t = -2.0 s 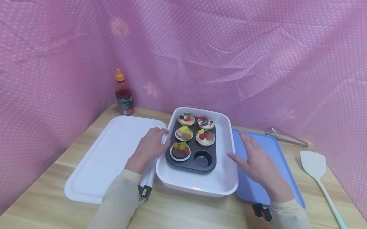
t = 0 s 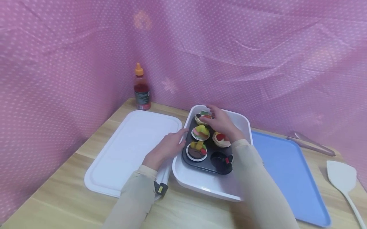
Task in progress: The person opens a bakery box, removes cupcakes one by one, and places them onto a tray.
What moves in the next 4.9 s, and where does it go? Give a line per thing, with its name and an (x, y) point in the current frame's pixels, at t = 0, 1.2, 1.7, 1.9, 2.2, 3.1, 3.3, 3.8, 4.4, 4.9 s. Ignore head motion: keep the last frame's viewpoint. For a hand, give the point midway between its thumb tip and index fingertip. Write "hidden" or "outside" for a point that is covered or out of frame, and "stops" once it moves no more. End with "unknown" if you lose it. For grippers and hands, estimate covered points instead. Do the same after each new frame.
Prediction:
right hand: (201, 112) (197, 119) (199, 116) (199, 116) (200, 115) stops

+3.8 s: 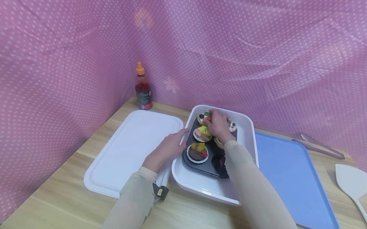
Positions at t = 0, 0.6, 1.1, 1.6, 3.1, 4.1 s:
cream cupcake with fruit and green leaf topping: (205, 118) (205, 117) (205, 117) (207, 115) (222, 119) (231, 122)
right hand: (204, 115) (204, 113) (203, 113) (205, 111) (220, 114) (231, 117)

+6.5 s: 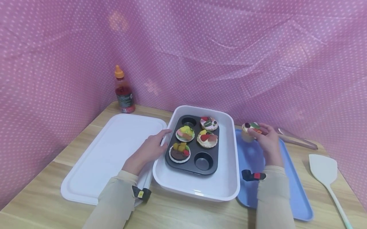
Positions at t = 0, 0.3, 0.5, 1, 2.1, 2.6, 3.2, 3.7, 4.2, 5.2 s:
cream cupcake with fruit and green leaf topping: (251, 131) (248, 133) (247, 134) (246, 135) stops
right hand: (251, 126) (248, 128) (247, 129) (247, 130) (245, 131) (248, 129) (257, 122) (256, 116) (248, 114) (236, 115)

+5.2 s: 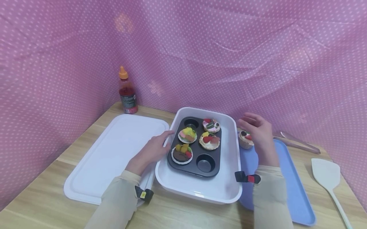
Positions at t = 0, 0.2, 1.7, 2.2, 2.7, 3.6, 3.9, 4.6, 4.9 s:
right hand: (239, 117) (236, 117) (215, 121) (213, 120) (213, 121) (207, 122) stops

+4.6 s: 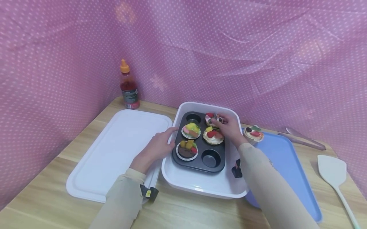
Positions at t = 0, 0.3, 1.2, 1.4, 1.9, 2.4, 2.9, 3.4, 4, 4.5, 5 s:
pink frosted cupcake with strawberry topping: (214, 120) (215, 120) (213, 117) (212, 117) (212, 116) (213, 116) (216, 116) (220, 116) (224, 115) (241, 108) (270, 111)
right hand: (211, 117) (211, 117) (210, 115) (210, 115) (211, 114) (212, 113) (216, 114) (221, 113) (227, 111) (246, 105) (272, 110)

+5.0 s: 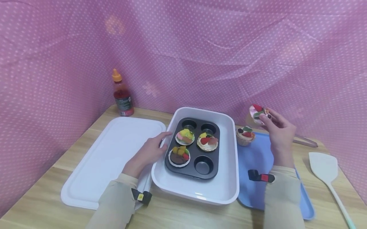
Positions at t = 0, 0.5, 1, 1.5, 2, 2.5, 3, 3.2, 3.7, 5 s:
pink frosted cupcake with strawberry topping: (257, 115) (268, 121) (268, 126) (269, 132) (269, 134) (269, 135) (262, 146) stops
right hand: (261, 112) (272, 118) (272, 123) (273, 128) (272, 130) (271, 131) (275, 133) (275, 132) (265, 132) (259, 136)

